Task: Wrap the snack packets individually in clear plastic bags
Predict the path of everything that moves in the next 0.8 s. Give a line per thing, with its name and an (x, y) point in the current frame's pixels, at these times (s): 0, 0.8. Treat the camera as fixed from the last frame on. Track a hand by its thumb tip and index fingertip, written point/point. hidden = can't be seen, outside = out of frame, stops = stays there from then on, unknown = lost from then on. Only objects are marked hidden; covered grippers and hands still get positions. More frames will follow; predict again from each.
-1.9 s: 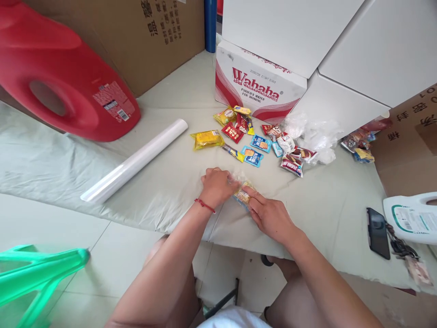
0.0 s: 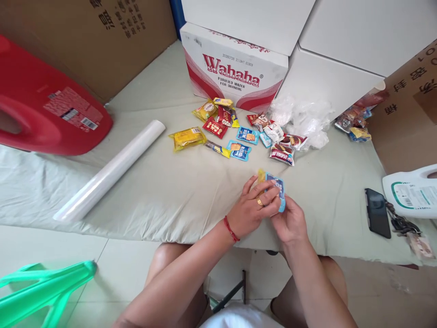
yellow and blue snack packets in clear wrap: (273, 190) (289, 189)
left hand: (267, 203)/(281, 207) (279, 191)/(270, 183)
right hand: (280, 191)/(271, 191) (295, 192)/(293, 186)

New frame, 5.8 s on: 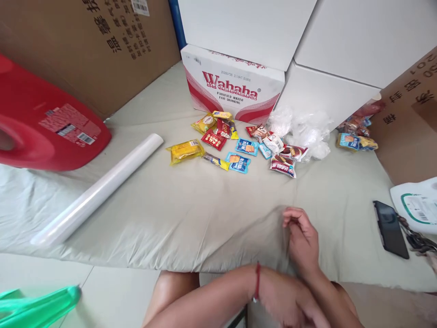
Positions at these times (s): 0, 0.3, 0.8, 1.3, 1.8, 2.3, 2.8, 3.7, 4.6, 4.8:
clear plastic wrap sheet: hidden hidden (298, 141) (308, 139) (266, 201) (276, 192) (257, 202) (279, 197) (264, 198) (265, 196)
left hand: (298, 309)/(306, 320) (267, 237)/(269, 235) (261, 219)/(265, 216) (263, 218)/(267, 216) (271, 207)/(265, 196) (264, 189)/(263, 194) (251, 179)/(247, 186) (274, 193)/(269, 194) (250, 179)/(246, 190) (254, 180)/(250, 189)
right hand: (292, 222)/(286, 221) (317, 176)/(314, 176) (289, 139)/(292, 140) (320, 133)/(323, 136) (278, 196)/(279, 199) (283, 197)/(284, 195) (289, 206)/(285, 207) (285, 199)/(282, 203) (274, 210)/(274, 209) (255, 220)/(255, 207)

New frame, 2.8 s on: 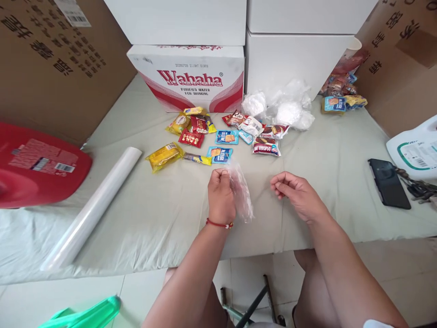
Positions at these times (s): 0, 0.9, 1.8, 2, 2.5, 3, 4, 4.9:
clear plastic wrap sheet: (240, 190) (258, 179) (243, 184) (244, 182) (252, 180) (253, 184) (253, 180) (257, 178)
left hand: (229, 169)/(227, 176) (252, 176)/(249, 179) (226, 168)/(226, 180) (230, 169)/(230, 178) (245, 181)/(243, 184) (249, 181)/(250, 185) (248, 180)/(247, 182) (239, 184)/(242, 180)
right hand: (271, 185)/(269, 187) (262, 180)/(264, 185) (254, 193)/(253, 192) (239, 207)/(235, 194) (257, 185)/(258, 188) (253, 186)/(252, 186) (254, 185)/(254, 182) (276, 171)/(277, 174)

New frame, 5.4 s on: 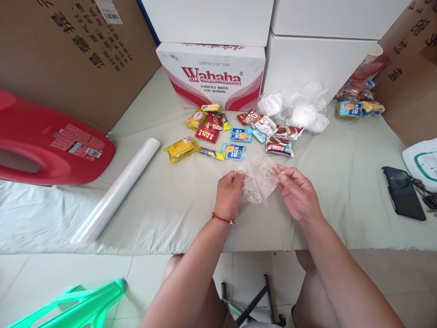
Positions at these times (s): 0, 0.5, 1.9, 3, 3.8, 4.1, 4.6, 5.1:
clear plastic wrap sheet: (260, 180) (263, 181) (264, 191) (259, 182) (259, 186) (258, 188) (243, 202) (237, 186)
left hand: (244, 171)/(245, 180) (226, 171)/(227, 176) (246, 182)/(248, 192) (226, 170)/(233, 180) (226, 192)/(240, 171) (236, 182)/(230, 194) (241, 179)/(236, 194) (209, 168)/(211, 183)
right hand: (282, 175)/(281, 178) (304, 183)/(306, 186) (248, 197)/(244, 184) (254, 197)/(248, 200) (241, 220)/(236, 226) (242, 214)/(244, 218) (244, 194)/(248, 197) (261, 183)/(265, 187)

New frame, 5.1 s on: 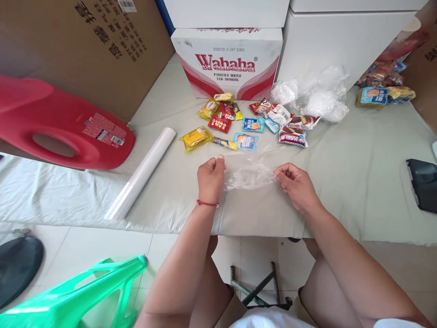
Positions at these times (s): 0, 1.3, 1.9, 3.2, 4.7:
clear plastic wrap sheet: (250, 174) (266, 181) (258, 179) (262, 190) (269, 190)
left hand: (223, 156)/(224, 170) (255, 168)/(254, 173) (224, 162)/(216, 155) (237, 166)/(235, 157) (227, 157)/(218, 146)
right hand: (274, 171)/(278, 176) (274, 181)/(275, 177) (290, 164)/(291, 170) (277, 205)/(275, 212) (232, 204)/(225, 191)

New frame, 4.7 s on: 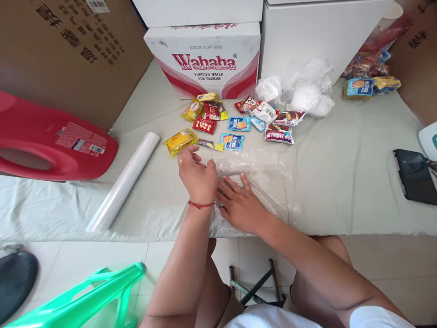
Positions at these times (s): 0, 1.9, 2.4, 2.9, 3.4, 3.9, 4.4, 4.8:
left hand: (211, 160)/(200, 149) (245, 164)/(245, 152) (242, 166)/(244, 155) (243, 166)/(244, 155) (242, 169)/(244, 157) (242, 172)/(244, 160) stops
right hand: (219, 208)/(212, 194) (206, 324)/(200, 319) unknown

